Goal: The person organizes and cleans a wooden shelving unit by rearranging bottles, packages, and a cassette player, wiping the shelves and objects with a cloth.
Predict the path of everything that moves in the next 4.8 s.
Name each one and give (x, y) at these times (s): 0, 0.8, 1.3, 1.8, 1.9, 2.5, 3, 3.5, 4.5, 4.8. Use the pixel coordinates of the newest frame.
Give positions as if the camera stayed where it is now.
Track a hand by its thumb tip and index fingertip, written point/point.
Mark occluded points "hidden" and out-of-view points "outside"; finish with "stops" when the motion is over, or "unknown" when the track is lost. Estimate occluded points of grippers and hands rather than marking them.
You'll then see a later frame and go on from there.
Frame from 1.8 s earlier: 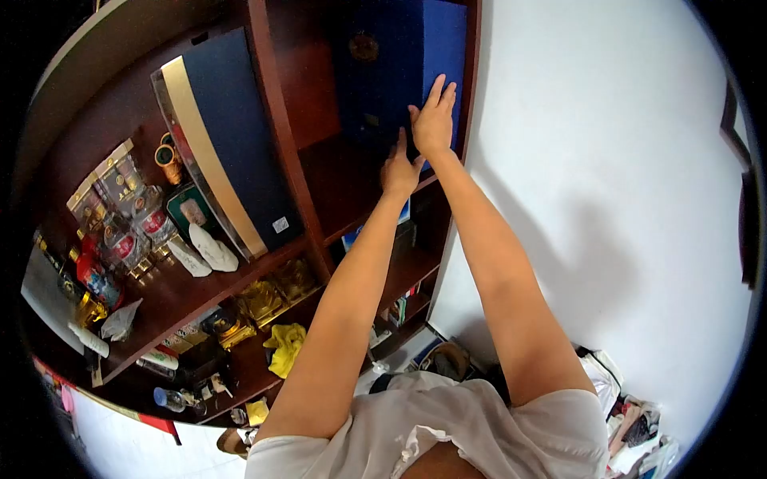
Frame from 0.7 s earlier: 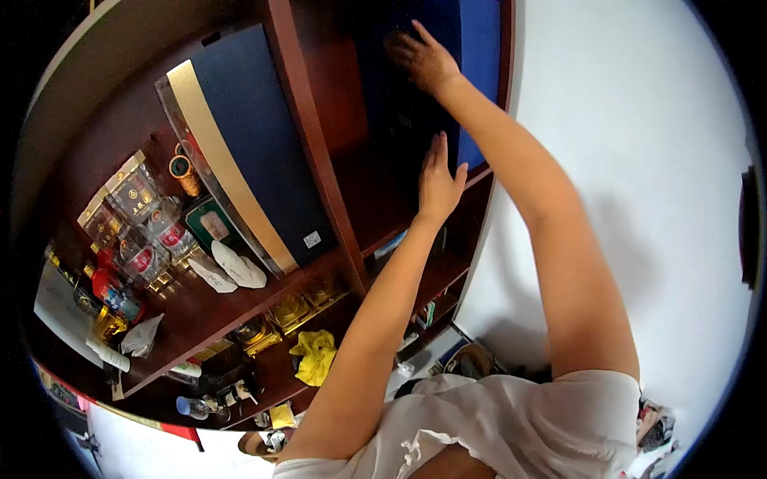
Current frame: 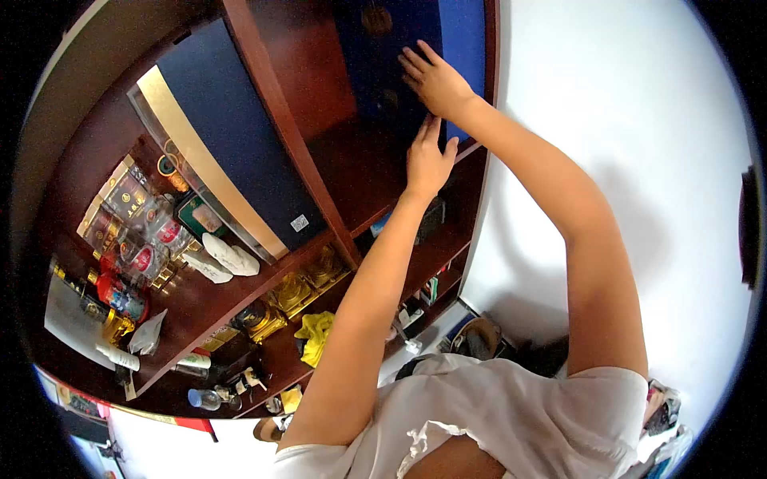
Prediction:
large blue gift box: (422, 60) (456, 108) stops
left hand: (456, 138)/(437, 115) (408, 231)/(399, 202) (411, 234)/(407, 210) (405, 249)/(403, 223) (406, 249)/(405, 224) (409, 278)/(404, 250) (425, 402)/(435, 392) (397, 446)/(407, 435) (383, 457)/(389, 447) (384, 461)/(389, 452)
right hand: (423, 94)/(409, 74) (490, 336)/(486, 325) (491, 410)/(494, 406) (418, 477)/(423, 475) outside/(427, 477) outside outside outside outside outside

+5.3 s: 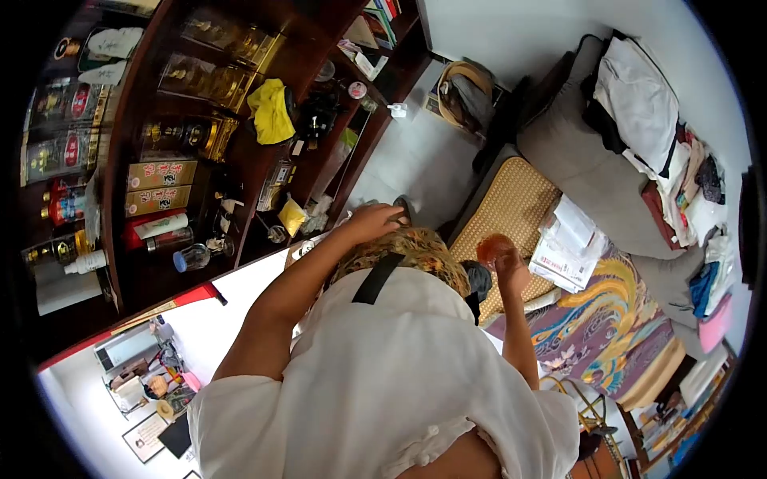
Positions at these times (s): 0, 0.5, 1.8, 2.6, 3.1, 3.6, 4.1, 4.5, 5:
round textured amber bottle with gold cap: (495, 251) (433, 214) (287, 11) hidden hidden hidden hidden hidden hidden
left hand: (396, 226)/(399, 208) (423, 176)/(439, 186) (243, 31)/(289, 14) outside (186, 29)/(208, 20) (208, 62)/(227, 52) (220, 68)/(240, 55) (180, 152)/(194, 132) (212, 163)/(228, 148)
right hand: (501, 256)/(509, 253) (443, 238)/(450, 220) (257, 65)/outside unknown

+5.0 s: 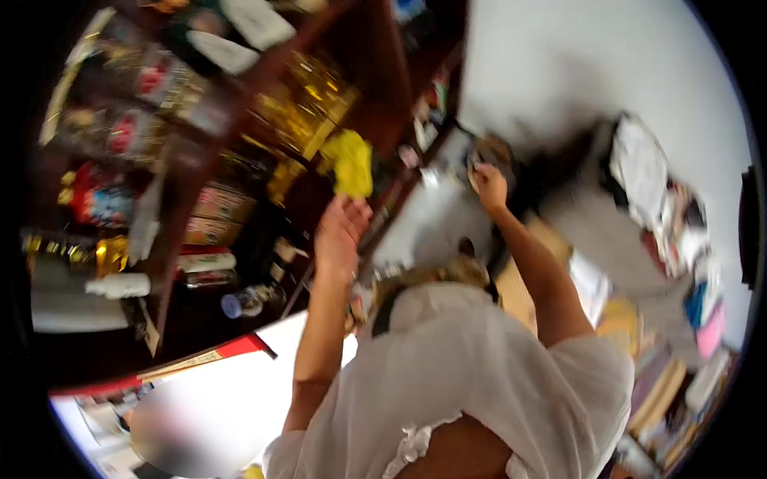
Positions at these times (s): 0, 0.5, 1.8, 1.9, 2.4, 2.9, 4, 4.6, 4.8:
dark gray and pink cloth: hidden (509, 325) (494, 329) (491, 332) (498, 334) (509, 261) (467, 126) (425, 59) (447, 38)
left hand: (336, 206)/(347, 194) (390, 227)/(395, 221) (425, 289)/(424, 288) (429, 289)/(427, 287) (449, 266)/(449, 262) (506, 247)/(512, 252) (426, 156)/(431, 157) (413, 176)/(417, 177) (404, 190)/(409, 193)
right hand: (479, 174)/(480, 169) (536, 301)/(538, 305) (494, 331)/(493, 330) (495, 333)/(495, 333) (511, 324)/(507, 335) (520, 262)/(513, 267) (472, 119)/(481, 112) (431, 73)/(427, 67) (450, 48)/(446, 44)

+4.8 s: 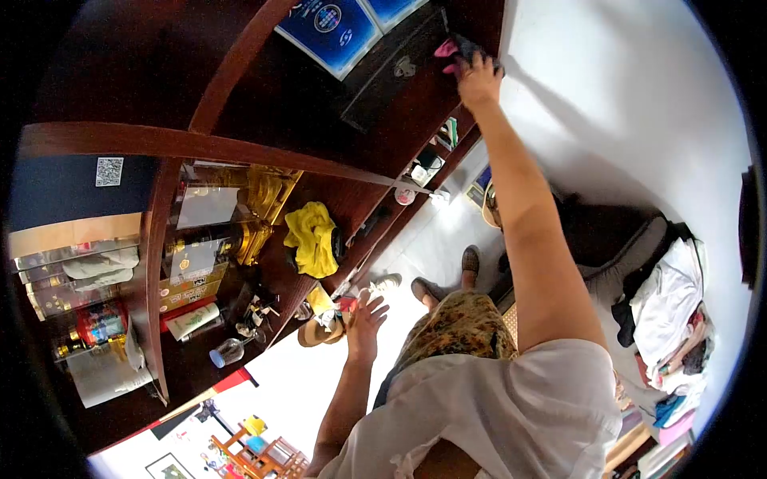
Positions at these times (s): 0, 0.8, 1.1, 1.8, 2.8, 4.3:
dark gray and pink cloth: (463, 54) (455, 72) (418, 166) (402, 295) (290, 264) (416, 309)
left hand: (357, 304)/(370, 294) (373, 309)/(382, 298) (389, 305)/(395, 293) (397, 301)/(406, 287) (301, 265)/(280, 255) (414, 318)/(400, 300)
right hand: (465, 71)/(463, 60) (459, 95)/(454, 85) (434, 194)/(423, 186) (396, 305)/(399, 289) (414, 321)/(419, 310) (424, 312)/(423, 303)

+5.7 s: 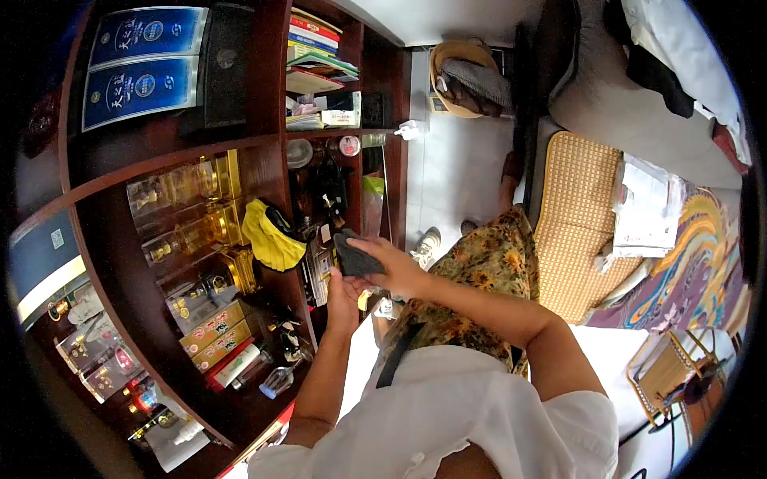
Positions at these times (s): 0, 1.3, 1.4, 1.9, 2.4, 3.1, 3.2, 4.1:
dark gray and pink cloth: (355, 255) (347, 32) (346, 44) (340, 58) (332, 56) (328, 45) (328, 45) (337, 57)
left hand: (333, 266)/(354, 253) (455, 244)/(445, 229) (455, 244)/(444, 232) (451, 244)/(440, 229) (449, 242)/(438, 228) (444, 235)/(434, 222) stops
right hand: (371, 278)/(352, 242) (352, 41)/(340, 28) (351, 48)/(338, 43) (347, 55)/(330, 54) (337, 55)/(327, 51) (332, 41)/(324, 38) (329, 42)/(321, 38) (345, 50)/(335, 48)

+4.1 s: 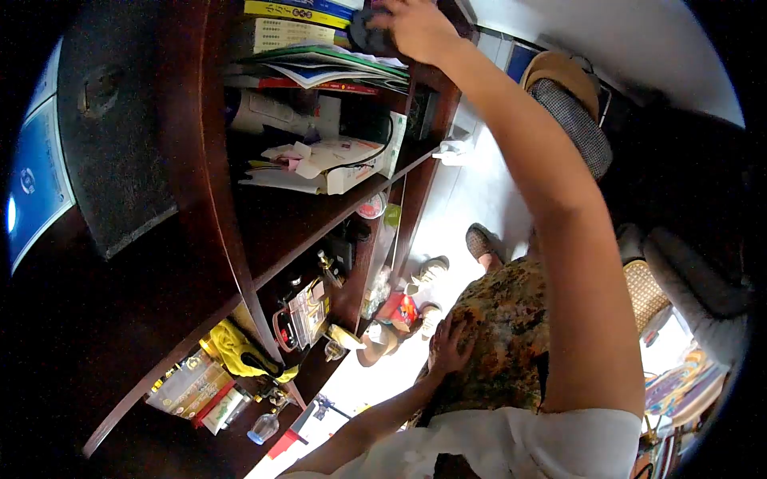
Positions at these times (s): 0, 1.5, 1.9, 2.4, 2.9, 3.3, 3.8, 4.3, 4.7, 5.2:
dark gray and pink cloth: (375, 31) (473, 283) (201, 367) (248, 334) (231, 321) (227, 328) stops
yellow cloth with black trim: (243, 352) (243, 352) (243, 352) (256, 350) (253, 360) (252, 363) (259, 390) outside stops
left hand: (471, 342)/(464, 321) (483, 376)/(478, 360) (368, 401)/(352, 394) (264, 353)/(241, 339) (261, 354)/(245, 347) (262, 354)/(248, 346) (266, 371)/(246, 364) (462, 427)/(468, 413) (480, 414)/(483, 399) (478, 399)/(481, 384)
right hand: (395, 25)/(375, 17) (485, 301)/(476, 278) (240, 385)/(203, 382) (274, 365)/(247, 345) (232, 350)/(218, 325) (443, 391)/(465, 382) (645, 354)/(637, 352) (668, 342)/(657, 346) (680, 325)/(669, 327) (676, 332)/(669, 335)

